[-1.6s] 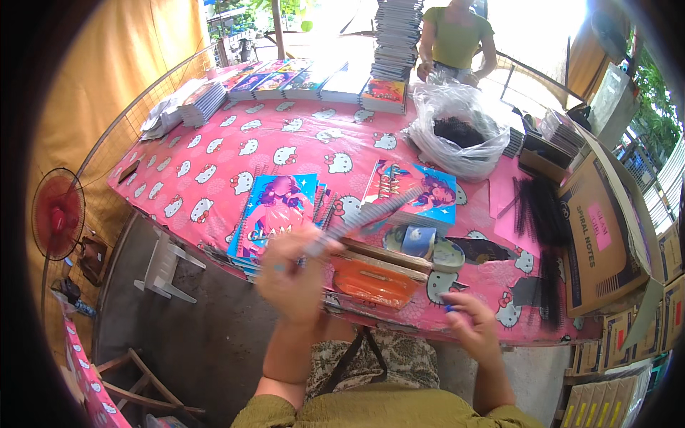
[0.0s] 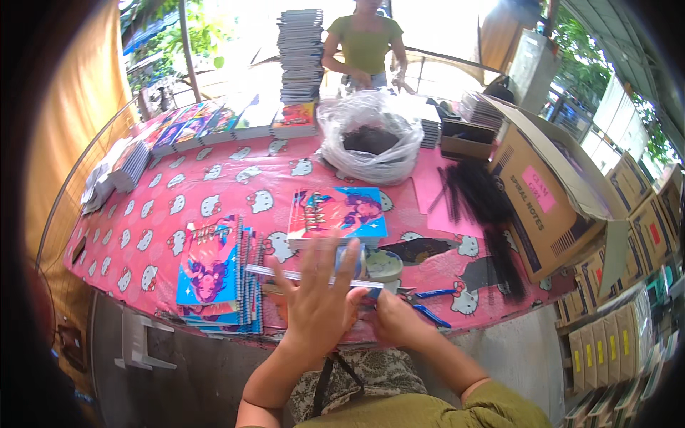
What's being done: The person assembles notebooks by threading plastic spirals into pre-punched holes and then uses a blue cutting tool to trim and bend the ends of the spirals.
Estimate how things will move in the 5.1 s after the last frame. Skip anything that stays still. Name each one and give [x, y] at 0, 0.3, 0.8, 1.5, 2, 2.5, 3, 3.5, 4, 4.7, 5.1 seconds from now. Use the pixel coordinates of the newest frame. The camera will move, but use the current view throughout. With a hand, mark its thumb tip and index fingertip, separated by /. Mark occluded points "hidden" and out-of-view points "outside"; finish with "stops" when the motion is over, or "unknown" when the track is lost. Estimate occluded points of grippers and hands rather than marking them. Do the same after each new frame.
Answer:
blue-handled cutting pliers: [423, 303] [423, 303] [423, 303] [423, 303] [423, 303] [423, 303] [423, 303] [423, 303] [420, 302] [416, 301] [372, 340]
blue slide slipper: [369, 264] [369, 264] [369, 264] [369, 264] [361, 256] [432, 235] [407, 226] [373, 220] [343, 222] [364, 260] [364, 260]
Glam Girl notebook: [315, 280] [315, 276] [315, 277] [318, 280] [320, 281] [317, 278] [329, 280] [327, 273] [333, 272] [260, 274] [302, 279]
black plastic spiral coil: hidden hidden [419, 274] [404, 286] [408, 297] [396, 290] [391, 277] [353, 270] [337, 267] [314, 278] [349, 287]
left hand: [350, 285]/[329, 243] [364, 286]/[360, 268] [369, 287]/[360, 279] [370, 288]/[359, 277] [369, 296]/[357, 276] [365, 293]/[350, 270] [328, 286]/[305, 268] [308, 275]/[272, 252] [285, 272]/[268, 251] [302, 357]/[288, 351] [345, 331]/[341, 321]
right hand: [373, 311]/[373, 298] [482, 247]/[492, 247] [411, 288]/[407, 271] [387, 289]/[388, 277] [385, 280]/[384, 259] [414, 261]/[413, 252] [369, 258]/[366, 236] [349, 261]/[334, 236] [334, 259]/[323, 238] [419, 315]/[429, 286] [383, 345]/[383, 320]

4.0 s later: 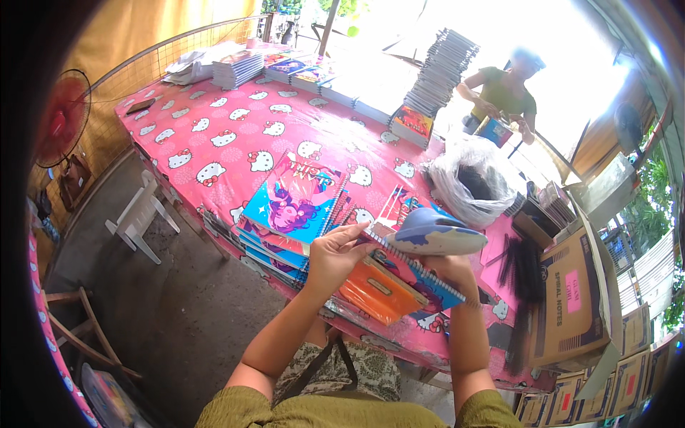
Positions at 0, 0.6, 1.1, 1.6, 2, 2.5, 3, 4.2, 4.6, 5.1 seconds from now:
blue-handled cutting pliers: [450, 332] [449, 329] [437, 341] [441, 333] [476, 330] stops
blue slide slipper: [436, 234] [423, 274] stops
Glam Girl notebook: [411, 270] [400, 240] [385, 262] [392, 245] [284, 201] [296, 198] stops
Glam Girl notebook: [405, 209] [405, 209] [405, 209] [405, 209] [405, 209] [458, 230] [440, 267] [406, 267] stops
black plastic spiral coil: [417, 267] [461, 265] [427, 289] [401, 252] [248, 185] [262, 182] stops
black plastic spiral coil: hidden hidden hidden hidden hidden hidden hidden [526, 324] [518, 303] [480, 302]
left hand: [374, 247]/[368, 221] [408, 325]/[420, 313] [403, 323]/[411, 313] [360, 268]/[345, 271] [236, 203]/[228, 210] [344, 232]/[335, 212] [395, 252]/[394, 221] [439, 296]/[445, 286] stops
right hand: [415, 260]/[414, 238] [438, 344]/[458, 323] [420, 350]/[435, 329] [429, 343]/[433, 325] [457, 290]/[469, 277] [468, 249]/[484, 247] [436, 301]/[441, 290] [529, 313]/[531, 315] [515, 299]/[517, 291] [462, 304]/[470, 292]

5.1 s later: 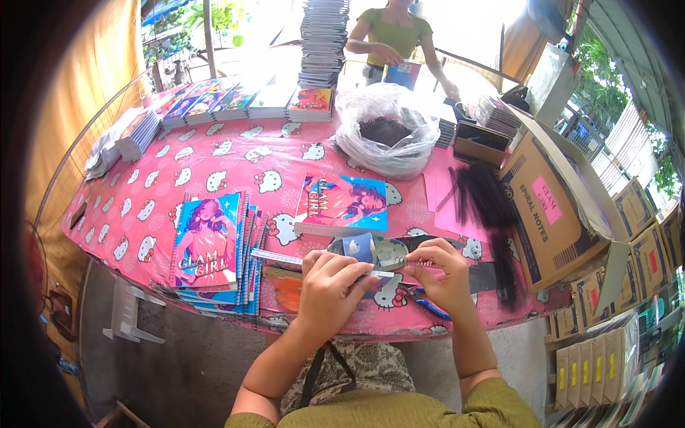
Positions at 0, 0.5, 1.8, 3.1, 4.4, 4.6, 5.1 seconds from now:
blue-handled cutting pliers: [426, 302] [426, 302] [426, 302] hidden [416, 305] [369, 329] [364, 321]
blue slide slipper: [367, 251] [367, 251] [424, 227] [343, 219] [370, 253] stops
Glam Girl notebook: [321, 265] [322, 264] [332, 271] [322, 267] [287, 264] [286, 262] [282, 257]
black plastic spiral coil: [426, 263] [412, 275] [398, 274] [337, 258] [341, 273] [339, 270] [322, 257]
left hand: [374, 279]/[368, 268] [374, 280]/[369, 267] [344, 280]/[331, 262] [291, 261]/[267, 235] [335, 309]/[322, 305] [338, 307]/[326, 303] [288, 280]/[283, 272]
right hand: [406, 273]/[408, 258] [395, 281]/[398, 268] [398, 252]/[398, 236] [337, 251]/[322, 224] [414, 318]/[420, 294] [377, 339]/[382, 308] [378, 331]/[374, 311]

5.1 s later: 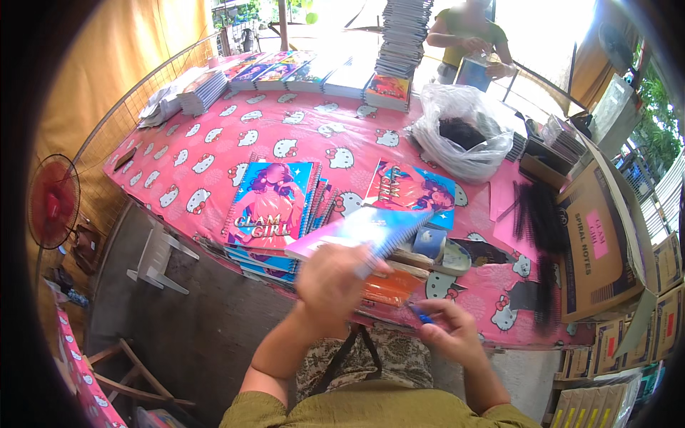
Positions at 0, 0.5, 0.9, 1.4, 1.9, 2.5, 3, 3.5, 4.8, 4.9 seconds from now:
blue-handled cutting pliers: [422, 314] [483, 310] stops
blue slide slipper: [435, 249] [435, 249] [435, 249] [435, 249] [435, 249] [435, 249] [435, 249] [435, 249] [486, 222] [426, 231]
Glam Girl notebook: [362, 234] [258, 211] [277, 200] [271, 201] stops
Glam Girl notebook: [413, 190] [413, 190] [430, 194] [431, 236] [386, 253] [397, 244] [397, 247] [390, 250] stops
black plastic spiral coil: [396, 242] [285, 213] [309, 204] stops
black plastic spiral coil: hidden hidden hidden hidden hidden [518, 259] [472, 270] [461, 275] [458, 269] [446, 269]
left hand: [360, 259]/[360, 250] [280, 111]/[269, 82] [294, 209]/[286, 181] [363, 233]/[361, 200] [362, 257]/[317, 206] [434, 266]/[440, 242] [437, 268]/[436, 256] [428, 274]/[428, 261] [401, 263]/[385, 245] [397, 261]/[381, 242]
right hand: [427, 326]/[427, 306] [475, 242]/[483, 234] [454, 214]/[467, 211] [441, 276]/[451, 252] [420, 297]/[448, 258] [512, 267]/[513, 256] [457, 276]/[457, 260] [449, 275]/[454, 261] [444, 244]/[440, 229] [436, 245]/[432, 227]

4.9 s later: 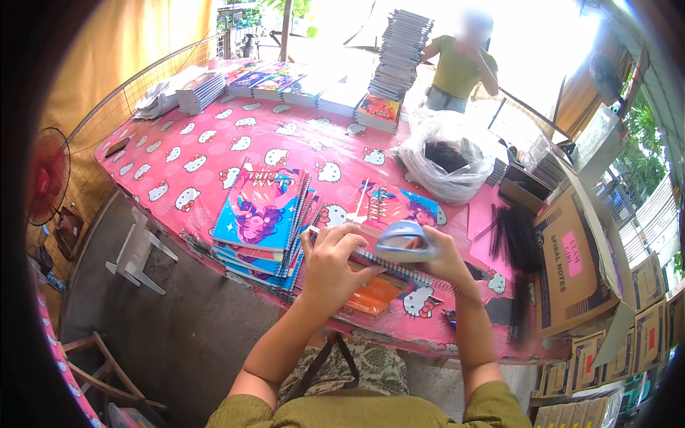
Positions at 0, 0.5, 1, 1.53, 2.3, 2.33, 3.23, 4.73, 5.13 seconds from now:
blue-handled cutting pliers: [449, 319] [450, 318] [451, 317] [452, 317] [409, 338] [411, 342] [451, 322] stops
blue slide slipper: [406, 243] [372, 226] [359, 222] [410, 261] stops
Glam Girl notebook: [371, 261] [372, 259] [377, 257] [364, 240] [362, 263] [364, 264] [255, 205] stops
Glam Girl notebook: [396, 207] [396, 207] [396, 207] [396, 207] [396, 207] [396, 207] [400, 211] [384, 261] [387, 259]
black plastic spiral coil: [423, 279] [401, 265] [383, 253] [411, 244] [410, 280] [412, 280] [223, 197] stops
left hand: [377, 270]/[363, 251] [349, 250]/[324, 218] [325, 244]/[319, 226] [354, 320]/[366, 321] [385, 316]/[392, 308] [385, 317]/[392, 310] [221, 211]/[201, 205] [405, 286]/[421, 257] [416, 284]/[411, 275]
right hand: [414, 258]/[410, 241] [392, 243]/[385, 217] [380, 242]/[376, 221] [440, 324]/[452, 298] [400, 341]/[398, 325] [403, 343]/[396, 330] [424, 228]/[432, 229] [518, 283]/[524, 282] [523, 285]/[527, 279]

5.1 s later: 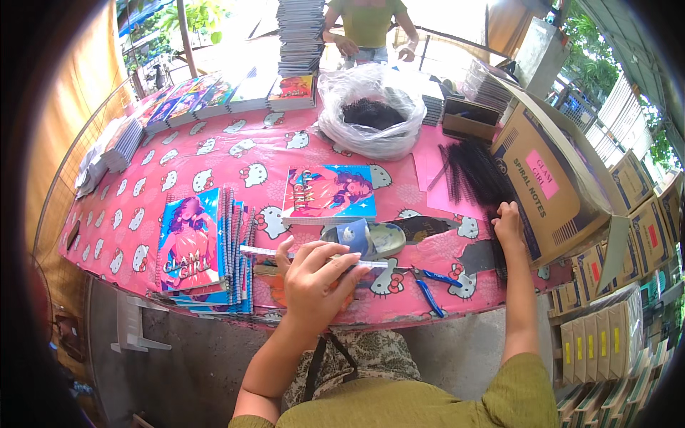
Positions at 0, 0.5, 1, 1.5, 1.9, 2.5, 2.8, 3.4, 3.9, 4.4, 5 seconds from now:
blue-handled cutting pliers: [427, 285] [427, 285] [427, 285] [427, 285] [427, 285] [427, 285] [427, 285] [427, 285] [427, 285] [419, 295] [369, 312]
blue slide slipper: [363, 238] [363, 238] [363, 238] [363, 238] [415, 207] [365, 230] [333, 225] [311, 205] [328, 227] [348, 253] [348, 253]
Glam Girl notebook: [312, 259] [313, 261] [313, 261] [312, 263] [313, 262] [317, 258] [325, 258] [331, 248] [318, 246] [290, 252] [282, 252]
black plastic spiral coil: [500, 230] [413, 265] [404, 264] [401, 270] [398, 270] [373, 267] [370, 261] [327, 247] [307, 246] [341, 263] [313, 254]
left hand: [363, 269]/[354, 260] [369, 274]/[354, 264] [370, 272]/[355, 263] [363, 276]/[353, 266] [367, 275]/[346, 264] [325, 265]/[305, 250] [319, 263]/[289, 243] [278, 255]/[252, 232] [278, 244]/[252, 235] [333, 307]/[329, 301] [291, 280]/[283, 283]
right hand: [497, 219]/[500, 212] [397, 272]/[398, 254] [399, 274]/[393, 258] [393, 247]/[391, 227] [408, 222]/[408, 209] [376, 239]/[375, 217] [350, 234]/[350, 212] [325, 228]/[311, 208] [395, 270]/[402, 239] [415, 309]/[416, 282] [381, 320]/[369, 301]

